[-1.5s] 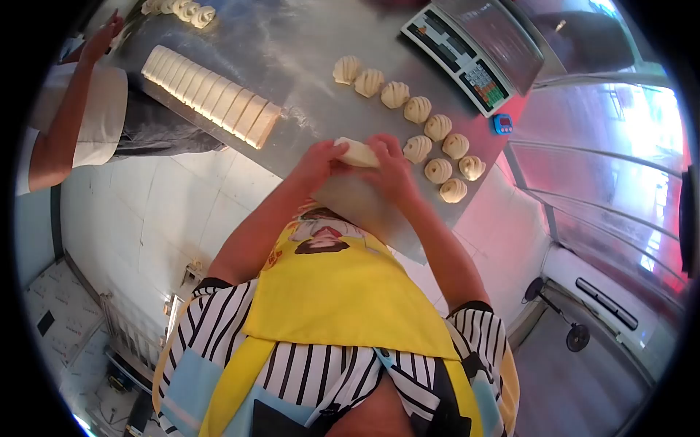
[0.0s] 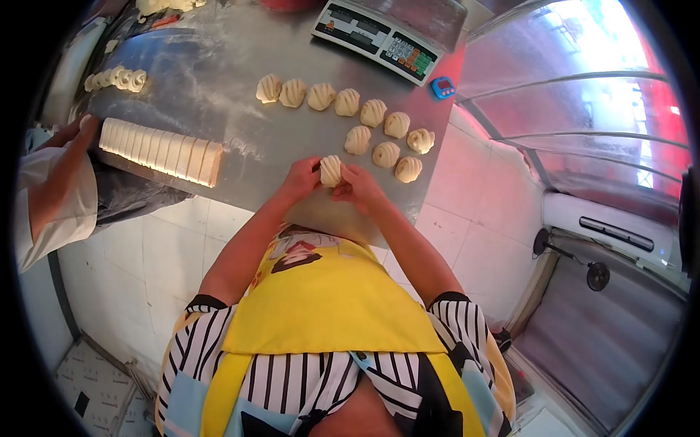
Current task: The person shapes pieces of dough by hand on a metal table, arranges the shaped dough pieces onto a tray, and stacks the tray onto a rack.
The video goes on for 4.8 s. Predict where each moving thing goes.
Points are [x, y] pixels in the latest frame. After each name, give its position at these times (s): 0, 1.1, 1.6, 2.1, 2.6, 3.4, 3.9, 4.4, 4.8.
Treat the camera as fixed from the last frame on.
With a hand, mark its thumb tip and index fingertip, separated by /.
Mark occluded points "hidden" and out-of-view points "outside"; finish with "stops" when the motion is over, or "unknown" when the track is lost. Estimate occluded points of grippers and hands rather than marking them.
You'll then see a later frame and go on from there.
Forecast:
dough piece: [330, 170] [332, 181] [334, 130] stops
dough piece: [211, 164] [211, 164] [211, 164] [210, 168] [263, 152] [312, 172] [338, 183] [337, 182] [329, 183]
left hand: [327, 172]/[329, 165] [320, 179]/[318, 173] [322, 129]/[320, 120] [254, 178]/[259, 173] [247, 174]/[249, 149] [297, 161]/[295, 147] [331, 190]/[332, 180] [331, 181]/[333, 168] [322, 184]/[320, 177]
right hand: [341, 166]/[334, 174] [343, 180]/[345, 172] [344, 184]/[343, 182] [205, 164]/[211, 144] [274, 147]/[274, 139] [315, 177]/[314, 162] [334, 156]/[332, 165] [341, 166]/[338, 176] [337, 187]/[337, 184]

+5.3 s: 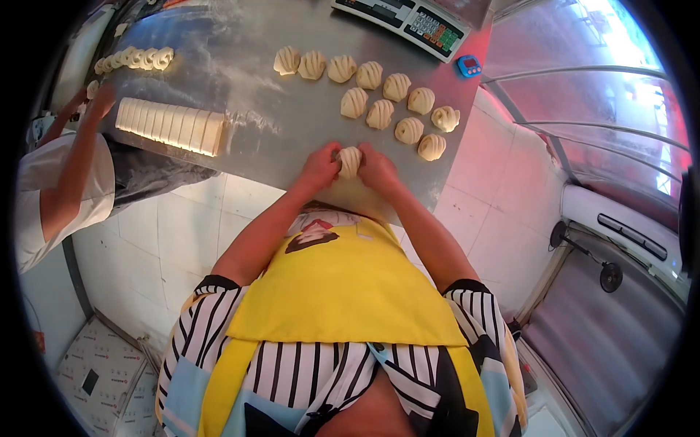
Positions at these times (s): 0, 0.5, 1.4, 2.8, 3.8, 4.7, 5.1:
dough piece: [349, 163] [348, 162] [327, 96] stops
dough piece: [213, 133] [213, 133] [213, 133] [354, 176] [367, 169] stops
left hand: [341, 163]/[340, 154] [339, 156]/[335, 149] [281, 136]/[282, 122] [342, 169]/[344, 153] [359, 166]/[360, 154] [357, 174]/[355, 165] [356, 168]/[352, 163]
right hand: [361, 164]/[361, 155] [360, 162]/[361, 150] [273, 117]/[285, 113] [356, 185]/[360, 170] [371, 154]/[361, 163] [374, 167]/[375, 158] [372, 169]/[374, 160]

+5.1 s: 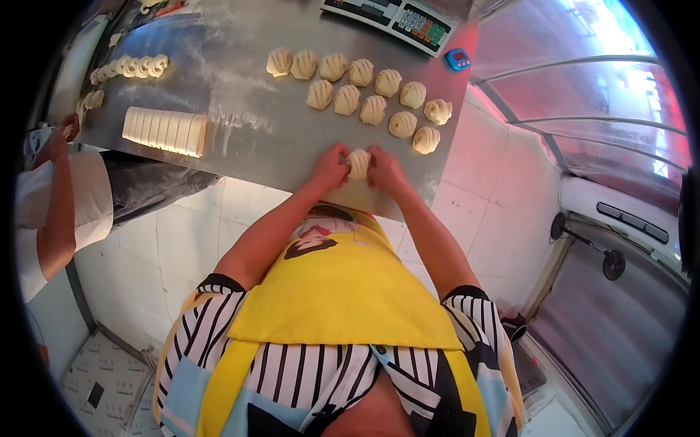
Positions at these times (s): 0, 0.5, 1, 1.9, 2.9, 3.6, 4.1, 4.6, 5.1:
dough piece: [358, 165] [337, 154] [296, 94] stops
dough piece: [197, 135] [197, 135] [197, 135] [294, 132] [358, 155] [365, 169] [349, 159] [347, 169] [346, 168]
left hand: [352, 164]/[348, 159] [326, 150]/[326, 143] [262, 109]/[257, 96] [277, 136]/[283, 123] [344, 144]/[343, 135] [359, 166]/[358, 151] [344, 157]/[342, 150] [341, 170]/[339, 160] [339, 164]/[335, 162]
right hand: [368, 165]/[370, 156] [349, 155]/[351, 151] [290, 131]/[294, 130] [299, 135]/[309, 118] [367, 162]/[364, 149] [366, 147]/[362, 151] [357, 153]/[352, 160] [356, 172]/[356, 160] [358, 167]/[359, 157]

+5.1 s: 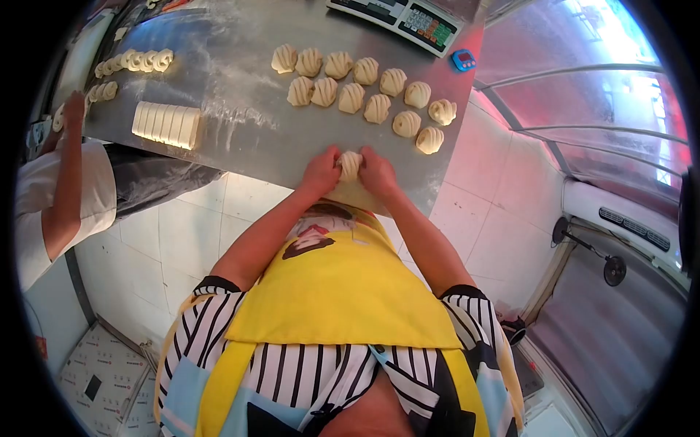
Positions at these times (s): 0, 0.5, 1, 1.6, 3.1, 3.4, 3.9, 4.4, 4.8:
dough piece: [349, 166] [297, 138] [273, 90] stops
dough piece: [189, 128] [189, 128] [189, 128] [224, 129] [368, 179] [372, 178] [364, 175] [371, 171] [371, 170]
left hand: [342, 162]/[338, 160] [285, 135]/[287, 130] [242, 129]/[243, 121] [216, 138]/[218, 122] [362, 175]/[362, 169] [368, 175]/[371, 163] [359, 173]/[355, 166] [366, 174]/[366, 161] [363, 166]/[364, 165]
right hand: [361, 165]/[362, 155] [337, 150]/[339, 147] [238, 112]/[249, 111] [216, 125]/[224, 108] [370, 154]/[367, 158] [376, 158]/[368, 170] [370, 181]/[373, 173] [378, 178]/[379, 167] [379, 175]/[382, 167]

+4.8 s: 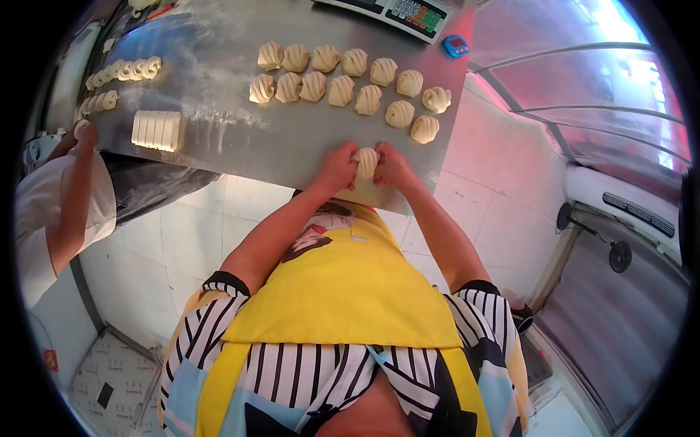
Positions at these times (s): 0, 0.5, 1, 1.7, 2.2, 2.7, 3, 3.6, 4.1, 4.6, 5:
dough piece: [365, 163] [407, 166] stops
dough piece: [172, 131] [172, 131] [172, 131] [171, 136] [249, 128] [319, 152] [324, 158] [342, 168] stops
left hand: [356, 160]/[357, 158] [395, 160]/[393, 155] [373, 165]/[366, 150] [219, 179]/[224, 175] [234, 139]/[243, 127] [304, 147]/[306, 139] [317, 149]/[319, 145] [334, 161]/[334, 153] [335, 167]/[333, 158] stops
right hand: [374, 168]/[376, 160] [412, 168]/[417, 166] [431, 170]/[429, 170] [169, 132]/[174, 108] [254, 128]/[264, 116] [327, 162]/[331, 145] [331, 183]/[326, 160] [346, 149]/[340, 158] [347, 169]/[349, 167] [347, 170]/[351, 160] [354, 164]/[356, 154]

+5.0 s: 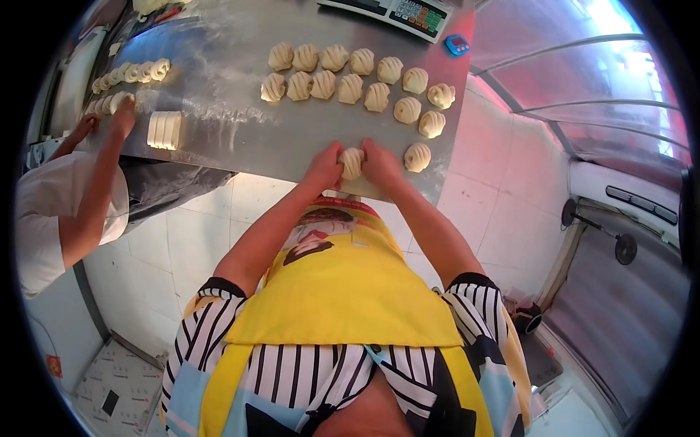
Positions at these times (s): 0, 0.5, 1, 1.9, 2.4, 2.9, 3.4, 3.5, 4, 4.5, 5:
dough piece: [351, 164] [356, 160] [250, 94] hidden hidden hidden hidden hidden hidden hidden hidden
bunch of twisted dough buns: hidden hidden hidden [309, 83] [299, 157] [346, 348] [390, 401] [402, 401] [407, 422] outside outside
left hand: [342, 164]/[341, 156] [344, 161]/[345, 153] [240, 108]/[242, 96] [289, 97]/[291, 66] [288, 177]/[284, 155] [358, 356]/[348, 346] [399, 400]/[393, 397] [412, 397]/[407, 394] [413, 424]/[408, 421] outside outside
right hand: [365, 159]/[366, 150] [418, 173]/[424, 144] [397, 142]/[407, 103] [338, 110]/[337, 71] [321, 157]/[310, 135] [347, 351]/[340, 345] [384, 406]/[383, 399] [397, 409]/[396, 402] [404, 424]/[402, 419] outside/[369, 436] outside/[331, 436]

